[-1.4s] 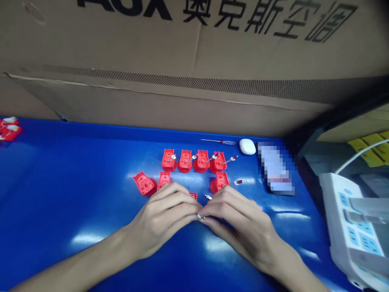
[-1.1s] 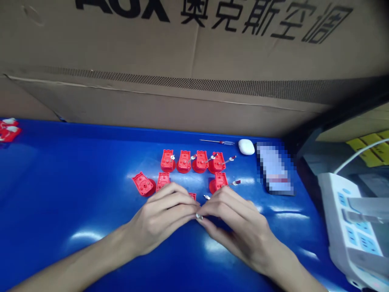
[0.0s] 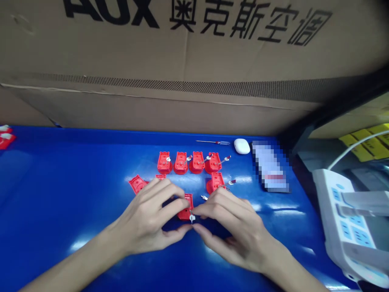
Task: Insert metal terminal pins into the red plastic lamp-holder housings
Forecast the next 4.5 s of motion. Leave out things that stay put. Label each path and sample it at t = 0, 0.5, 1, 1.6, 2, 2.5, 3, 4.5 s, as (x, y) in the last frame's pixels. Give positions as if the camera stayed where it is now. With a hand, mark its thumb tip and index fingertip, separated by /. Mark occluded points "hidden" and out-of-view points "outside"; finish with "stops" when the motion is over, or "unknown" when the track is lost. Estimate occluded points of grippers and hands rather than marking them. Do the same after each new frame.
red plastic housing: (185, 208) (188, 195) (195, 183) (203, 184) stops
red plastic housing: (160, 178) (160, 178) (160, 178) (160, 178) (160, 178) (160, 178) (160, 178) (170, 189)
small white-capped terminal: (192, 217) (195, 203) (204, 188) (211, 187) (212, 190) (209, 190) (210, 189) (212, 189)
left hand: (187, 219)/(188, 210) (185, 207)/(193, 200) (178, 204)/(199, 190) (181, 210)/(205, 195) (183, 209)/(205, 193) (182, 211)/(205, 195) (183, 212)/(205, 194) (171, 205)/(183, 184)
right hand: (200, 227)/(194, 218) (220, 204)/(209, 197) (224, 210)/(213, 210) (223, 241)/(209, 240) (221, 241)/(207, 244) (220, 236)/(205, 238) (218, 235)/(205, 239) (282, 174)/(265, 173)

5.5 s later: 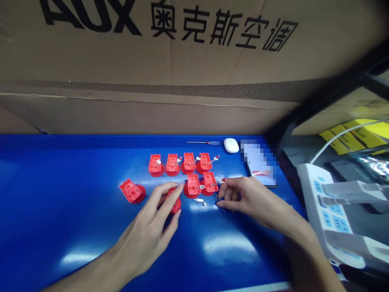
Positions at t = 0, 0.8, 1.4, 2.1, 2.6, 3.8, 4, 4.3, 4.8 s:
thin metal pin: hidden hidden hidden (218, 207) (204, 241) (195, 231) (195, 233) (193, 231) (196, 241)
bunch of metal pins: (217, 200) (213, 206) (210, 209) stops
left hand: (174, 211)/(185, 187) (176, 210)/(185, 187) (176, 211)/(184, 189) (176, 211)/(185, 189) (182, 236)/(189, 213) (184, 232)/(193, 232) (187, 231)/(192, 232) (188, 231)/(192, 232) (186, 242)/(197, 244)
right hand: (218, 203)/(220, 202) (213, 201)/(216, 204) (219, 214)/(219, 218) (228, 213)/(227, 219) (218, 250)/(216, 254) (213, 203)/(218, 204) (216, 206)/(218, 209) (217, 208)/(219, 210) (216, 222)/(214, 219)

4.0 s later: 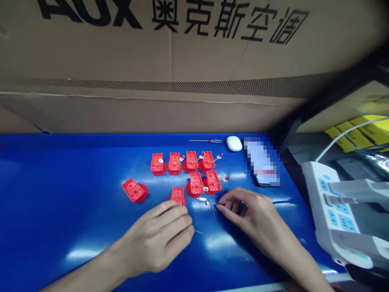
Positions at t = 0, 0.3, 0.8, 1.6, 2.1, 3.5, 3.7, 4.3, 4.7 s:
thin metal pin: (198, 232) (196, 231) (200, 241) (199, 229) (190, 200) hidden hidden hidden hidden
left hand: (190, 231)/(195, 231) (191, 230)/(195, 231) (189, 242)/(201, 244) (190, 234)/(202, 226) (175, 212)/(190, 204) stops
right hand: (219, 205)/(221, 208) (220, 206)/(221, 209) (219, 222)/(217, 218) (208, 235)/(203, 230) (216, 203)/(199, 194) (206, 203)/(200, 194) (212, 202)/(199, 194) (209, 196)/(198, 192) (218, 199)/(212, 196)

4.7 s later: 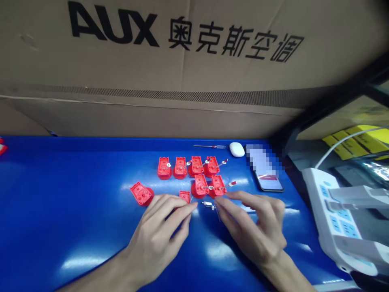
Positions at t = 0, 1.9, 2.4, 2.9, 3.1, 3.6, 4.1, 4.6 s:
red plastic housing: (185, 197) (185, 197) (185, 197) (185, 197) (185, 197) (181, 202) (178, 208) (178, 208)
thin metal pin: hidden hidden hidden hidden (197, 213) (196, 203) (198, 206) (198, 206)
left hand: (185, 216)/(200, 208) (180, 214)/(197, 204) (174, 204)/(182, 193) (181, 238)/(195, 231) (188, 216)/(190, 188) (184, 212)/(180, 184) (181, 215)/(177, 184) (182, 215)/(178, 186)

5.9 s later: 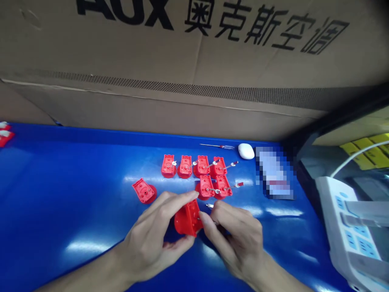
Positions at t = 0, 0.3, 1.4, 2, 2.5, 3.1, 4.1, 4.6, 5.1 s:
red plastic housing: (188, 218) (189, 215) (185, 209) (186, 208) (185, 208) (185, 208) (185, 208) (185, 208) (184, 199)
thin metal pin: (201, 219) (207, 218) (190, 212) (191, 212) (190, 212) (190, 212) (190, 212) (190, 212) hidden
small white-capped terminal: hidden hidden (208, 206) (210, 206) (207, 219) (200, 249) (204, 239) (204, 215) (197, 214)
left hand: (186, 225)/(192, 196) (188, 223)/(194, 193) (186, 215)/(197, 208) (192, 215)/(196, 210) (192, 219)/(197, 202) (192, 234)/(199, 229) (187, 225)/(203, 232) (191, 221)/(197, 208) (188, 217)/(199, 214)
right hand: (204, 217)/(216, 242) (205, 219)/(208, 231) (237, 207)/(237, 213) (218, 213)/(212, 210) (213, 240)/(210, 242) (207, 242)/(193, 241) (207, 244)/(201, 237) (210, 219)/(207, 216) (204, 215)/(200, 213)

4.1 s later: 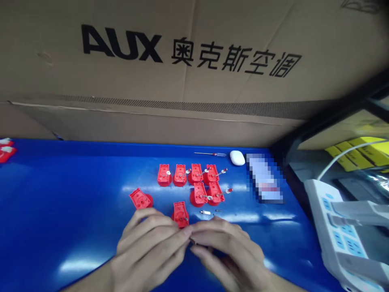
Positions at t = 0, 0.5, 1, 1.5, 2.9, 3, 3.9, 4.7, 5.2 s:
red plastic housing: (181, 214) (181, 214) (180, 207) (180, 207) (182, 217) (182, 216) (181, 196) stops
red plastic housing: (141, 200) (141, 200) (141, 200) (141, 200) (141, 200) (141, 200) (141, 200) (146, 201) (153, 213)
thin metal pin: (185, 219) (185, 219) hidden hidden (186, 219) (185, 218) (184, 198) (186, 196) (186, 196)
small white-capped terminal: (193, 242) (195, 220) (190, 219) (188, 223) (190, 220) (189, 219) (187, 198) (190, 195) (190, 195)
left hand: (180, 231)/(194, 236) (185, 227)/(190, 214) (183, 224)/(193, 220) (183, 224)/(191, 223) (181, 223)/(191, 207) (182, 221)/(191, 207) (177, 212)/(186, 198) (170, 203)/(151, 197) (152, 215)/(152, 207)
right hand: (199, 248)/(192, 241) (203, 224)/(199, 222) (197, 221)/(193, 219) (196, 228)/(188, 223) (195, 230)/(189, 217) (200, 228)/(193, 217) (197, 248)/(185, 246) (199, 247)/(187, 242) (209, 228)/(204, 233)

